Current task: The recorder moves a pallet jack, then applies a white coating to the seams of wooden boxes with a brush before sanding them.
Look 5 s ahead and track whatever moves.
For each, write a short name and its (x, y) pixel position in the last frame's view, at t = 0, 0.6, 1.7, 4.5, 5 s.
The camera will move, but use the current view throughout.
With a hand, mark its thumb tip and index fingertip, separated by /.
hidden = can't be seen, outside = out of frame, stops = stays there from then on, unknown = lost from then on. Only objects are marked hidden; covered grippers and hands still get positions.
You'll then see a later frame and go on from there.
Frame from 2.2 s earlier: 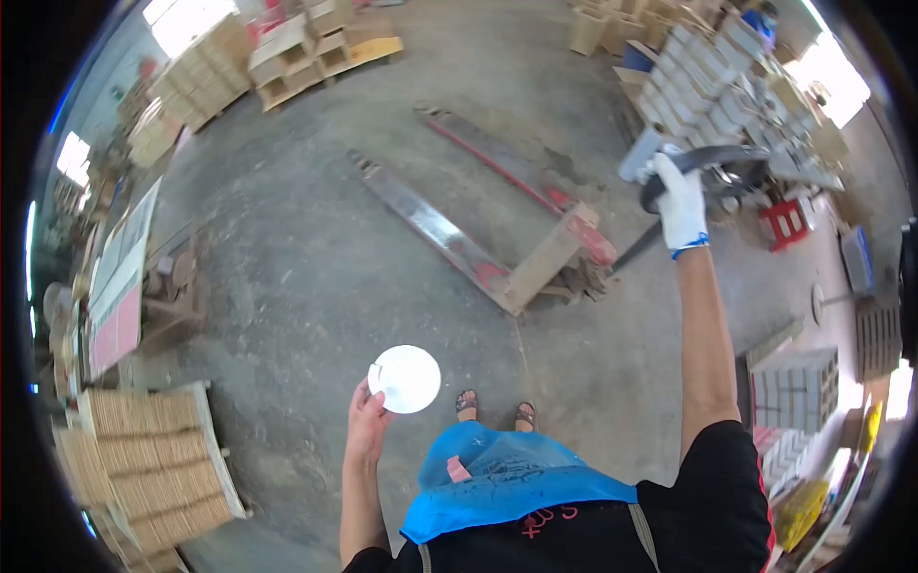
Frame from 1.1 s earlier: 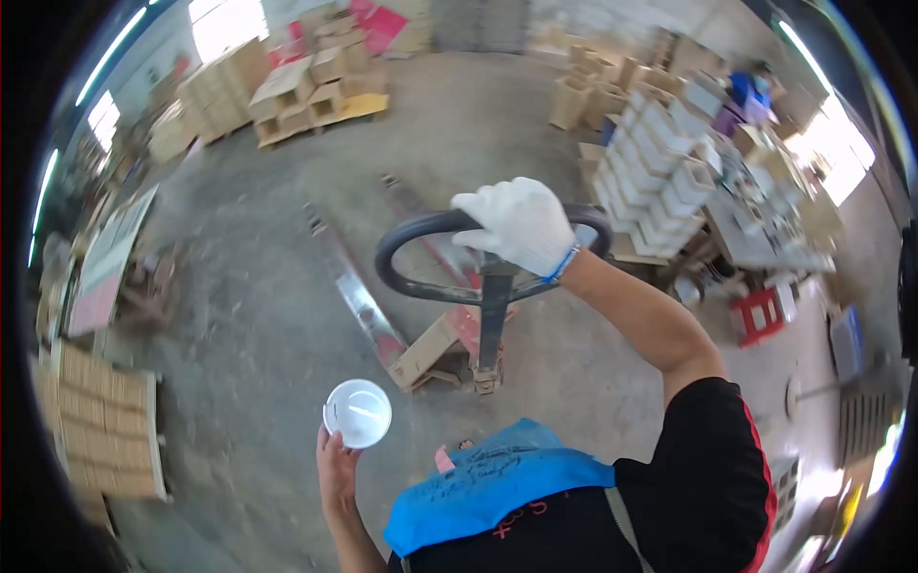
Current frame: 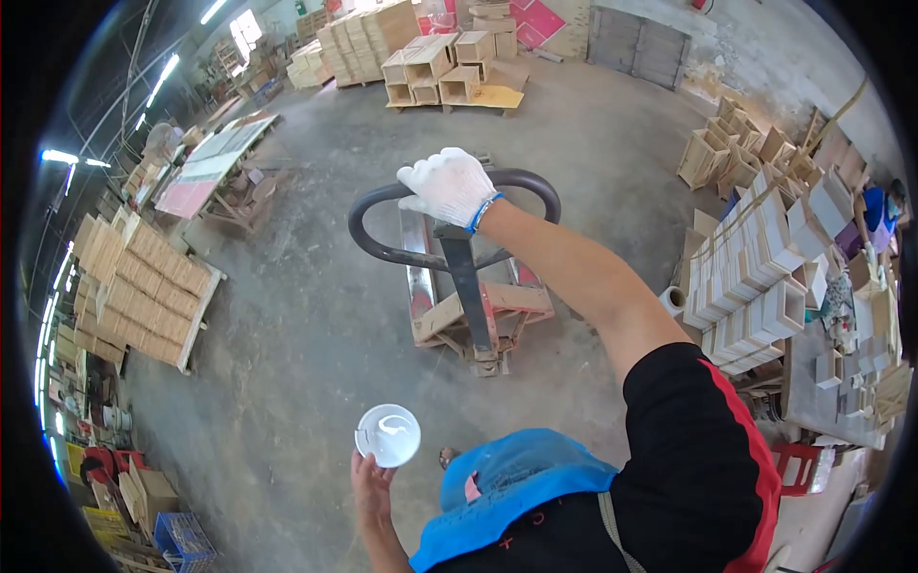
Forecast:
red pallet jack: (478, 304) (467, 228) (459, 143) (633, 224) (633, 224)
white bowl: (387, 435) (414, 340) (415, 236) (838, 340) (824, 333)
left hand: (369, 455)/(365, 437) (395, 370)/(390, 358) (402, 249)/(387, 256) (829, 333)/(824, 330) (817, 328)/(810, 319)
right hand: (407, 204)/(417, 181) (416, 129)/(425, 116) (407, 67)/(409, 60) (774, 525)/(769, 527) (796, 511)/(791, 512)

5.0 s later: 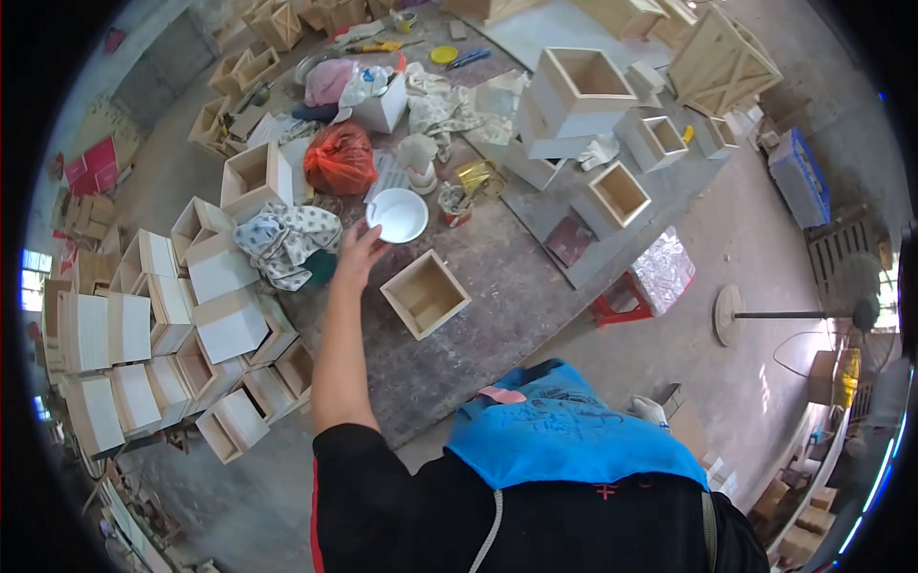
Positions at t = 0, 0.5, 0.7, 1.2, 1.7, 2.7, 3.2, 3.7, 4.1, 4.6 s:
white-painted wooden box: (426, 294) (426, 294) (426, 294) (426, 294) (426, 294) (422, 295) (456, 285) (520, 312) (526, 359) (508, 321)
left hand: (374, 229)/(366, 218) (400, 229)/(380, 223) (395, 228)/(375, 222) (360, 292)/(357, 287) (441, 375)/(443, 373) (406, 313)/(388, 309) (428, 326)/(433, 318) (500, 346)/(504, 335) (518, 388)/(514, 376) (496, 353)/(492, 337)
right hand: (633, 401)/(627, 402) (640, 336)/(634, 335) (641, 339)/(635, 338) (631, 314)/(626, 315) (621, 309)/(612, 305) (611, 315)/(606, 312) (594, 286)/(591, 277) (565, 266)/(557, 234) (558, 258)/(540, 231) (567, 256)/(557, 242)

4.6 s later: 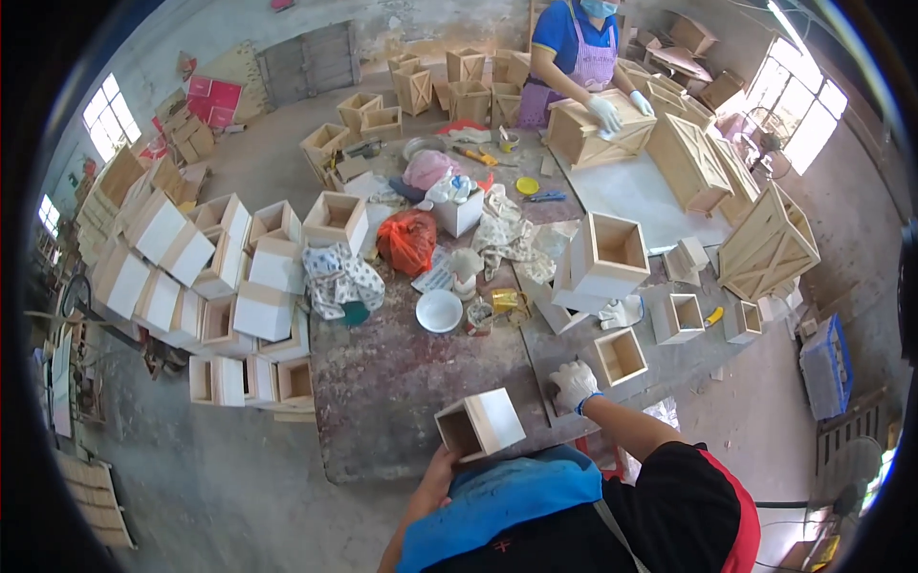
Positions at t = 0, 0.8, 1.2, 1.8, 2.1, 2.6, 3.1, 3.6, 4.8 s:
white-painted wooden box: (480, 425) (494, 383) (506, 382) (504, 377) (496, 390) (471, 398) (467, 414) (470, 423) (521, 395)
dark red sandpaper: (559, 394) (559, 423) (566, 409) (559, 408) (565, 406) (537, 428) (509, 443) (542, 433) (583, 430)
left hand: (459, 448)/(463, 435) (457, 398)/(451, 389) (483, 406)/(482, 390) (465, 422)/(467, 403) (465, 439)/(474, 428) (448, 450)/(456, 444) (460, 438)/(468, 421) (481, 429)/(457, 418) (501, 399)/(500, 389)
right hand: (559, 395)/(556, 380) (568, 408)/(568, 404) (578, 395)/(576, 388) (575, 393)/(568, 385) (583, 390)/(569, 382) (551, 405)/(540, 391) (513, 422)/(508, 416) (549, 416)/(538, 414) (600, 417)/(593, 414)

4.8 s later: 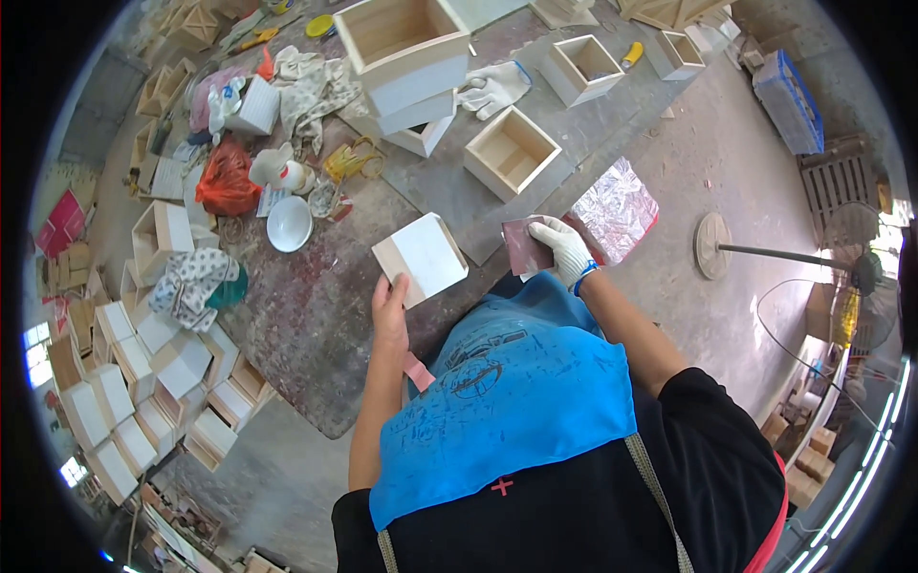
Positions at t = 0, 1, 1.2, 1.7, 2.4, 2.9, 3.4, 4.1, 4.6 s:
white-painted wooden box: (512, 152) (521, 158) (458, 209) (304, 342) (326, 333) (333, 332) (339, 330) stops
dark red sandpaper: (525, 246) (574, 231) (552, 210) (485, 176) stops
left hand: (404, 275)/(402, 260) (510, 216)/(526, 193) (449, 280)/(467, 251) (330, 383)/(325, 364) (330, 355)/(311, 336) (313, 335)/(295, 319) stops
right hand: (534, 226)/(525, 224) (589, 211)/(580, 207) (565, 189)/(554, 185) (497, 159)/(505, 139) (376, 180)/(377, 157) (366, 181)/(348, 157) (366, 179)/(349, 168) (346, 180)/(344, 178) (357, 178)/(353, 173)

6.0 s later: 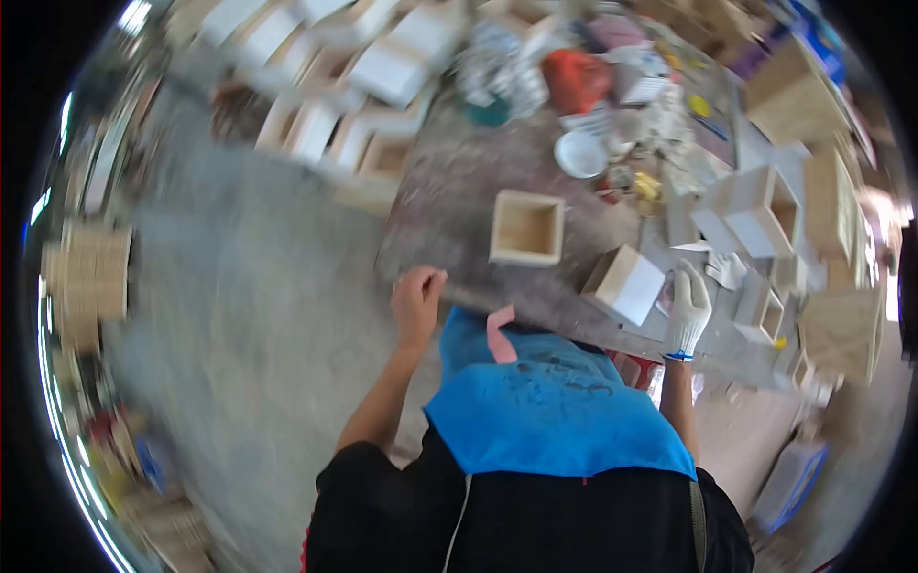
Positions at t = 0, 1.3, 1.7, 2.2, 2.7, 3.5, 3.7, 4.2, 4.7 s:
yellow-handled paintbrush: hidden (458, 295) (458, 295) (458, 295) (457, 287) (449, 305) (440, 285) (434, 293) (433, 290)
left hand: (441, 282)/(437, 280) (447, 414)/(446, 416) (440, 363)/(442, 360) (465, 297)/(467, 292) (480, 283)/(481, 281) (447, 296)/(444, 299) (438, 291)/(434, 287) (431, 297)/(429, 293) (430, 295)/(426, 292)
right hand: (673, 274)/(672, 264) (508, 361)/(508, 360) (474, 307)/(466, 300) (455, 289)/(446, 278) (450, 288)/(443, 275) (446, 294)/(441, 284) (442, 291)/(438, 280) (438, 299)/(438, 284) (437, 298)/(437, 282)

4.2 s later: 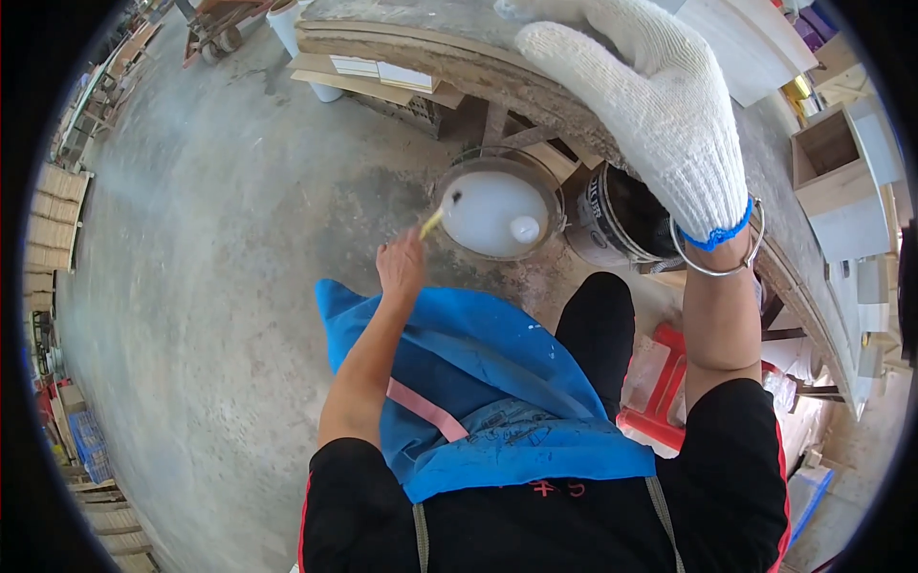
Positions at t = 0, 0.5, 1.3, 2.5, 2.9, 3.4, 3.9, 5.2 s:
yellow-handled paintbrush: (436, 218) (434, 210) (431, 207) (425, 222) (424, 216) (414, 205) (417, 225) hidden
left hand: (421, 246)/(417, 240) (419, 242)/(413, 236) (414, 251)/(409, 246) (426, 247)/(424, 248) (426, 242)/(422, 240) (421, 244)/(419, 242) (426, 247)/(422, 245) (207, 340)/(283, 296)
right hand: (544, 33)/(536, 14) (541, 26)/(535, 8) (537, 32)/(533, 9) (580, 86)/(556, 45) (588, 70)/(562, 30) (591, 71)/(564, 31) (589, 69)/(566, 34) (497, 437)/(453, 401)

